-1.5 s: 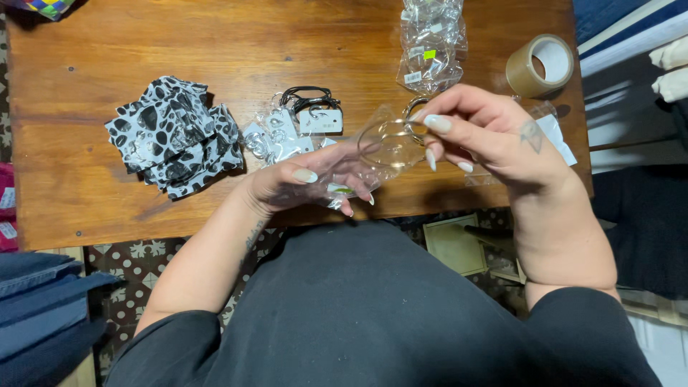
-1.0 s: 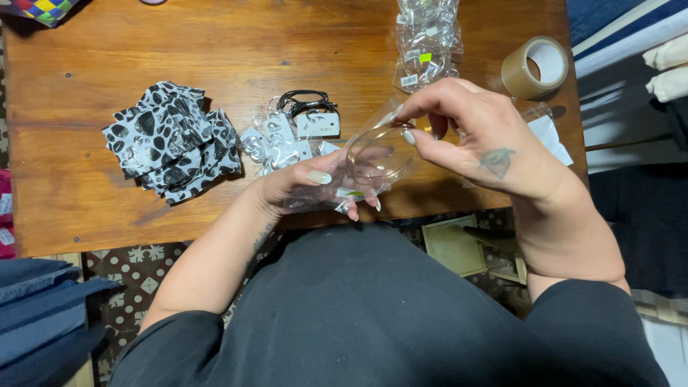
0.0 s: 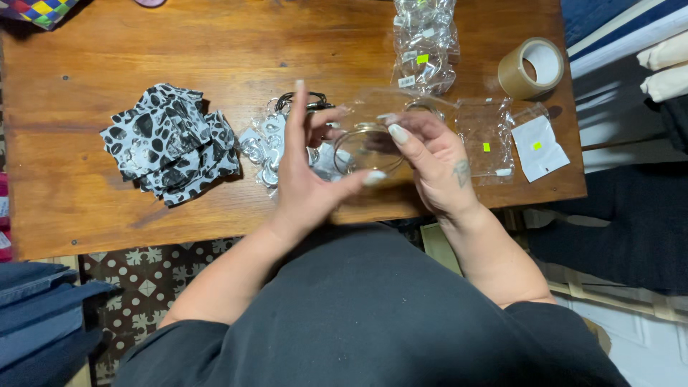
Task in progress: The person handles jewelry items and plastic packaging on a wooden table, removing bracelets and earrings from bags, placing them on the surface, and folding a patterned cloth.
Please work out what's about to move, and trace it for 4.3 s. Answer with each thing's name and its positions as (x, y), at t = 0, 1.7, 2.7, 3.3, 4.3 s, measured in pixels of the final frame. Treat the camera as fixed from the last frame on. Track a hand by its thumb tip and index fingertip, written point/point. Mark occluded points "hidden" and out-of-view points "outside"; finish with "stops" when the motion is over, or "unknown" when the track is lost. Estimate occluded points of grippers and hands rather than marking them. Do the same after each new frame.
thin metal bangle: (368, 152) hidden (358, 3) stops
clear plastic bag: (382, 140) hidden (357, 5) stops
clear plastic bag with green sticker: (484, 140) (494, 122) (376, 153) (372, 154) (358, 120)
right hand: (396, 132)/(389, 122) (468, 158)/(480, 140) (384, 168)/(393, 135) (412, 156)/(409, 156) (435, 136)/(433, 131)

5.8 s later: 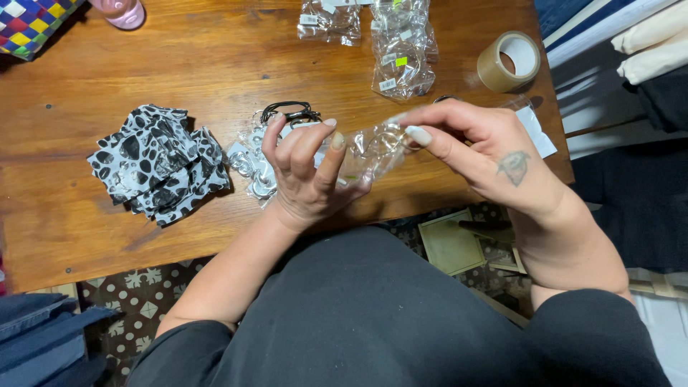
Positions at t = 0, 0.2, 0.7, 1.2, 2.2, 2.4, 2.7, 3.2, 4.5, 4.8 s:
clear plastic bag with green sticker: (365, 154) (361, 135) (362, 122) (380, 172) (374, 139) (366, 156) (365, 164) (336, 46) (335, 36) (335, 36)
thin gold bangle: (382, 148) (369, 130) (359, 128) (379, 178) (371, 170) (358, 183) (367, 169) (336, 46) (336, 33) (336, 33)
white-backed plastic bag: (534, 131) (534, 131) (534, 131) (534, 131) (534, 131) (534, 131) (534, 131) (534, 131) (375, 170) (379, 161)
left hand: (368, 185)/(337, 138) (373, 157)/(307, 125) (391, 160)/(303, 118) (366, 140)/(371, 139) (380, 177)/(362, 128) (346, 141)/(364, 151) (362, 157)/(341, 131) (327, 26)/(313, 30) (364, 174)/(357, 176) (361, 176)/(356, 169)
right hand: (419, 134)/(402, 123) (409, 138)/(418, 111) (389, 151)/(396, 98) (403, 158)/(407, 119) (367, 176)/(395, 128) (371, 172)/(373, 149) (376, 165)/(376, 151) (409, 109)/(427, 83) (419, 162)/(432, 145) (396, 176)/(392, 169)

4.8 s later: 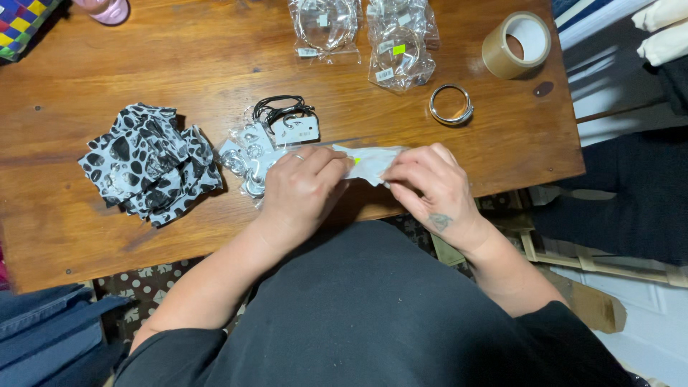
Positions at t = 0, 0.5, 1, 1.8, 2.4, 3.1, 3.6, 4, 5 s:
white-backed plastic bag: (369, 164) (381, 189) (365, 156) (390, 161) (374, 155) (383, 175) (333, 79) (334, 61) (334, 61)
thick silver bangle: (450, 104) (450, 104) (449, 106) (395, 157) (374, 152) (383, 167) (339, 70) (336, 53) (336, 53)
left hand: (351, 179)/(346, 172) (380, 231)/(379, 130) (364, 186)/(344, 107) (386, 191)/(369, 110) (394, 176)/(336, 107) (384, 165)/(383, 158) (317, 44)/(315, 64) unknown
right hand: (386, 180)/(382, 174) (404, 190)/(409, 190) (454, 125)/(449, 110) (423, 146)/(409, 129) (387, 226)/(385, 138) (392, 156)/(388, 145) (373, 117)/(407, 75) (399, 139)/(417, 114) (349, 164)/(360, 141)

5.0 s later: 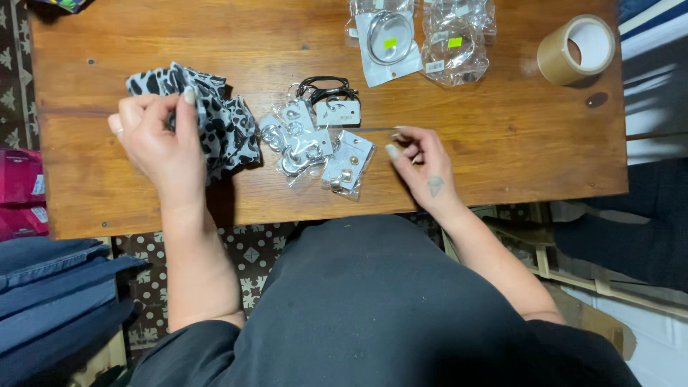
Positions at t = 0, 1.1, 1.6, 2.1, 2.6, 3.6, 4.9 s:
black-and-white patterned pouch: (185, 91) (414, 110) (415, 97) (423, 78) (434, 81) (409, 144) outside
packet of gold earrings on card: (348, 162) (435, 172) (493, 141) (435, 159) (467, 156) hidden hidden
left hand: (192, 95)/(189, 103) (399, 144)/(403, 118) (409, 120)/(396, 114) (417, 114)/(413, 116) (439, 153)/(437, 145) (447, 191)/(439, 174) outside
right hand: (389, 155)/(403, 132) (458, 147)/(447, 150) (497, 166)/(515, 164) (445, 179)/(451, 186) (457, 165)/(464, 171) (438, 156)/(430, 148) (445, 149)/(445, 132)

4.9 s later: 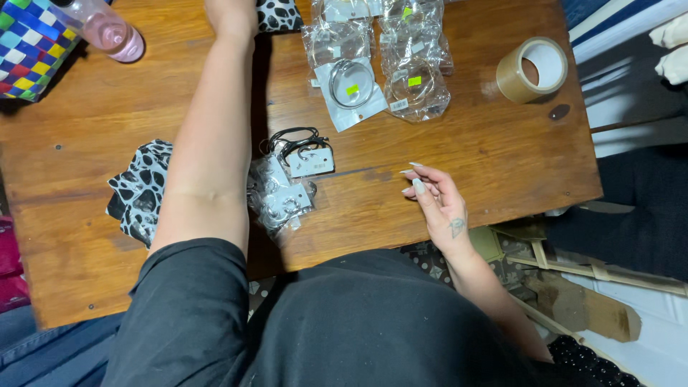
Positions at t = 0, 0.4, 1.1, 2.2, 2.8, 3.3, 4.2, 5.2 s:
black-and-white patterned pouch: (277, 15) (277, 35) (277, 35) (277, 35) hidden hidden hidden hidden
black-and-white patterned pouch: hidden hidden (160, 179) (341, 228) (304, 246) (281, 218) (319, 208) (316, 211)
packet of silver earrings on card: (286, 204) (286, 204) (286, 204) (286, 204) (286, 204) (357, 186) (369, 210) (363, 211)
right hand: (418, 186)/(416, 168) (393, 186)/(393, 172) (377, 196)/(376, 185) (364, 243)/(376, 235) (304, 197)/(301, 172) (372, 176)/(387, 160) (374, 192)/(378, 172) (373, 193)/(383, 177)

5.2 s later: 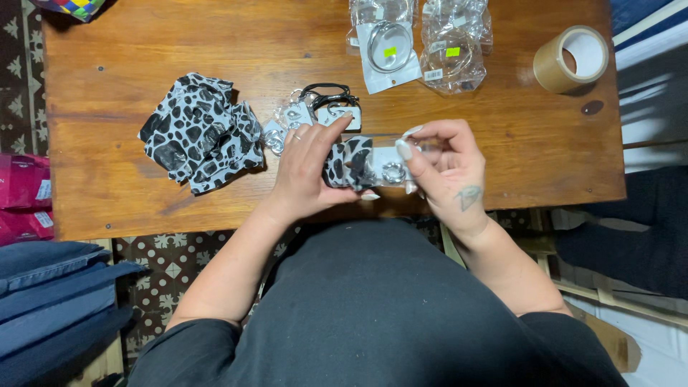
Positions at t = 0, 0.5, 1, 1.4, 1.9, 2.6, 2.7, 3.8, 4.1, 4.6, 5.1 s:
black-and-white patterned pouch: (346, 162) (352, 158) (347, 178) (379, 120) (374, 132) (374, 149) (366, 140) (314, 13) stops
packet of silver earrings on card: (392, 167) (397, 157) (377, 174) (404, 155) (427, 153) (388, 143) (387, 141) hidden hidden hidden hidden
black-and-white patterned pouch: hidden hidden hidden hidden hidden hidden hidden (183, 102) (183, 102) (180, 99) (147, 86)
left hand: (369, 201)/(348, 117) (382, 205)/(352, 114) (392, 202)/(355, 115) (374, 152)/(360, 140) (397, 163)/(394, 159) (368, 149)/(362, 155) (382, 162)/(373, 163) unknown
right hand: (406, 146)/(418, 133) (406, 144)/(421, 126) (385, 167)/(382, 164) (406, 156)/(410, 152) (409, 144)/(419, 146) (390, 154)/(392, 145) (387, 151)/(392, 149) (401, 145)/(405, 127) (293, 152)/(294, 114) (287, 139)/(295, 114) (318, 121)/(317, 95)

